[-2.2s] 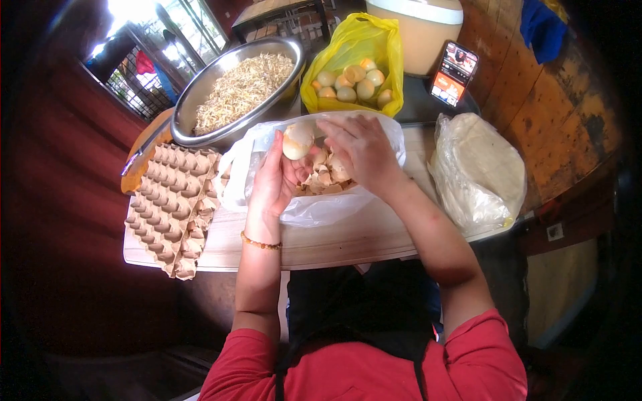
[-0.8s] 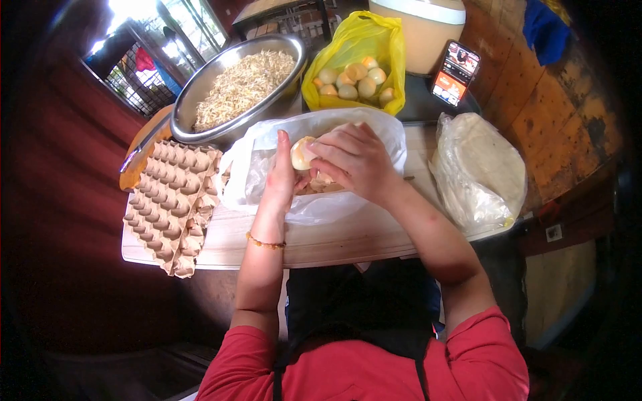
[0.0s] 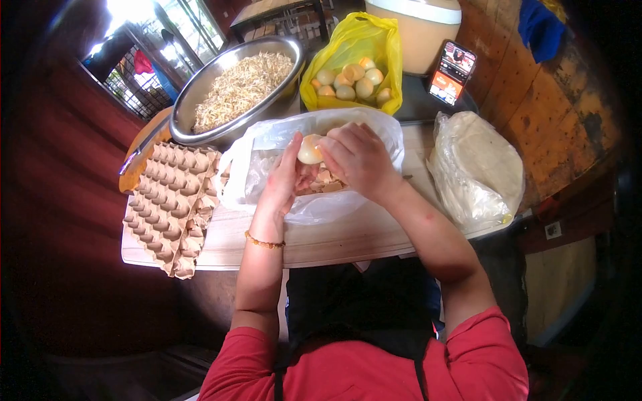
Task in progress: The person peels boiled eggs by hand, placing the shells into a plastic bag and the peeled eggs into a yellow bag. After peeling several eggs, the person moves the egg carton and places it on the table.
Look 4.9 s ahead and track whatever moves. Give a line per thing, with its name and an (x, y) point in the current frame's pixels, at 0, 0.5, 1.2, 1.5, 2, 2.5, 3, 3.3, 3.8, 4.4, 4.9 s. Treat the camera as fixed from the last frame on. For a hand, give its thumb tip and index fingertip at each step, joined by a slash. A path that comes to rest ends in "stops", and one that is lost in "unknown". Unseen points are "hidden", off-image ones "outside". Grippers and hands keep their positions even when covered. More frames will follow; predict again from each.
partly peeled egg with yellow patch: (312, 149) (311, 154) (311, 155) (316, 156) (309, 156) (296, 144) (282, 121) (343, 60) hidden hidden hidden
empty cardboard egg tray: (171, 207) (171, 207) (171, 207) (171, 207) (171, 207) (171, 207) (171, 207) (171, 207) (171, 207) (159, 210) (75, 211)
left hand: (296, 130)/(317, 152) (301, 134)/(314, 151) (300, 136)/(311, 141) (302, 137)/(312, 145) (298, 135)/(310, 143) (277, 125)/(301, 138) (265, 103)/(294, 109) (349, 65)/(340, 46) (326, 35)/outside (186, 226)/(163, 204) (85, 250)/(71, 240)
right hand: (327, 150)/(324, 139) (337, 138)/(341, 131) (322, 158)/(321, 144) (328, 143)/(326, 136) (322, 153)/(321, 144) (317, 159)/(322, 150) (327, 153)/(328, 149) (329, 154)/(326, 136) (338, 149)/(333, 132) (283, 169)/(291, 158) (189, 216)/(192, 217)

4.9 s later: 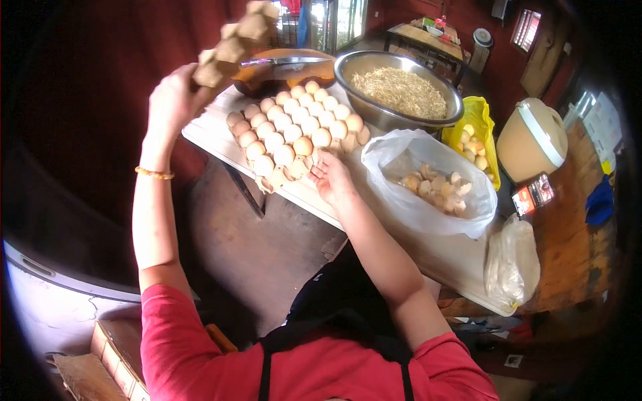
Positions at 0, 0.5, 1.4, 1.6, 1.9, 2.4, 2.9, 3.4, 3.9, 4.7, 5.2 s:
empty cardboard egg tray: (236, 45) (208, 125) (181, 118) (181, 118) (181, 118) (181, 118) hidden hidden hidden hidden hidden
cardboard tray full of eggs: (294, 130) (316, 158) (298, 174) (252, 143) (239, 143) (303, 181) (273, 143) (274, 151) (277, 143) (283, 142) (283, 142)
boiled egg with greenish white: (236, 119) (244, 149) (208, 181) (166, 173) (184, 184) (238, 237) (263, 196) (266, 199) (286, 192) (450, 172) (483, 166)
left hand: (207, 83)/(198, 62) (212, 137)/(213, 128) (241, 122)/(254, 133) (187, 105)/(201, 110) (185, 133)/(191, 146) (213, 158)/(237, 165) (217, 155)/(220, 165) (222, 183)/(243, 202) (258, 177)/(283, 186) (412, 161)/(416, 164) (483, 155)/(486, 162)
right hand: (319, 147)/(315, 149) (357, 162)/(351, 163) (357, 190)/(355, 178) (314, 112)/(307, 111) (289, 99)/(281, 110) (379, 129)/(354, 140) (295, 61)/(301, 78) (267, 196)/(270, 181) (288, 183)/(289, 171) (448, 185)/(461, 158) (479, 168)/(491, 146)

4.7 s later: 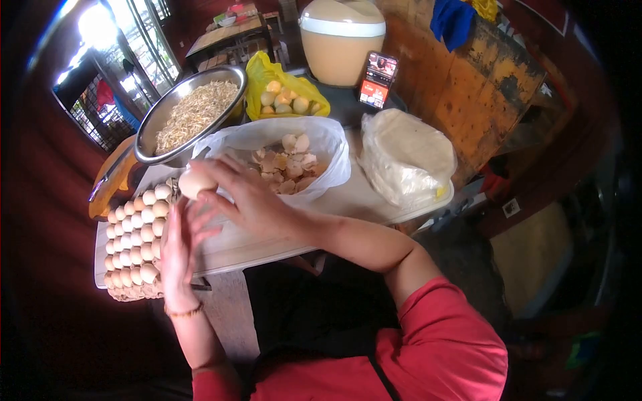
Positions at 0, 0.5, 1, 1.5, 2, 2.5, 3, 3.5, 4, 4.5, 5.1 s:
boiled egg with greenish white: (197, 183) (260, 123) (260, 141) (259, 139) (258, 139) (262, 145) (258, 142) (262, 147) (255, 140) (264, 146) (254, 146)
left hand: (174, 202)/(195, 189) (250, 115)/(266, 114) (253, 136)/(267, 133) (243, 136)/(263, 130) (253, 140)/(259, 129) (256, 142)/(261, 134) (260, 146)/(253, 135) (264, 150)/(258, 141) (253, 142)/(253, 131) (264, 146)/(262, 137) (238, 138)/(252, 135)
right hand: (205, 194)/(197, 162) (251, 133)/(254, 99) (251, 156)/(253, 118) (252, 150)/(252, 110) (259, 140)/(255, 118) (268, 132)/(261, 123) (266, 133)/(266, 125) (269, 134)/(270, 131) (266, 135)/(264, 126) (272, 132)/(273, 129) (276, 127)/(278, 125)

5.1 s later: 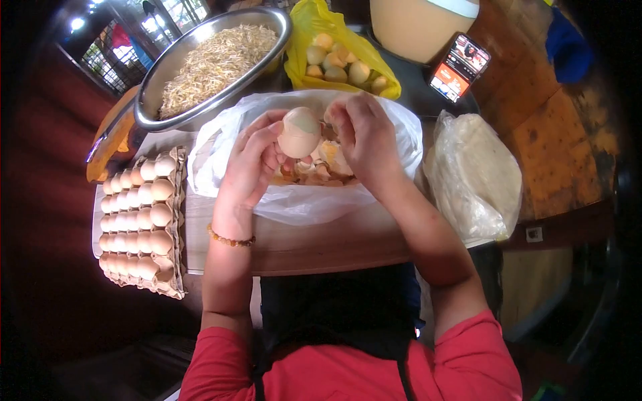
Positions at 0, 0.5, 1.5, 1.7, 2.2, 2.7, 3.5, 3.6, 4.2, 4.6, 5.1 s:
boiled egg with greenish white: (299, 132) (308, 140) (310, 126) (311, 130) (304, 125) (313, 130) (315, 125) (314, 128) (312, 123) (315, 125) (296, 121)
left hand: (275, 117)/(295, 113) (299, 128)/(310, 119) (283, 116)/(310, 115) (308, 133)/(312, 115) (291, 124)/(298, 109) (295, 124)/(311, 111) (306, 132)/(312, 113) (314, 138)/(313, 113) (315, 140)/(313, 110) (315, 141)/(311, 109) (300, 141)/(301, 106)
right hand: (336, 110)/(340, 108) (323, 114)/(314, 113) (322, 117)/(321, 106) (322, 119)/(320, 108) (341, 109)/(340, 104) (326, 114)/(323, 107) (331, 112)/(330, 112) (329, 114)/(329, 112) (331, 110)/(328, 106) (341, 105)/(337, 108) (342, 104)/(342, 105)

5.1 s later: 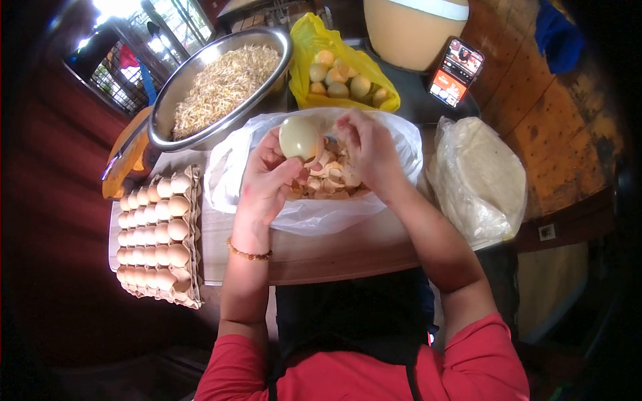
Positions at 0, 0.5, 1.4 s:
boiled egg with greenish white: (300, 138) (316, 140) (308, 150)
left hand: (305, 156)/(304, 124) (323, 152)/(303, 124) (289, 134)/(307, 133)
right hand: (342, 119)/(342, 120) (326, 130)/(319, 122) (340, 124)/(338, 122)

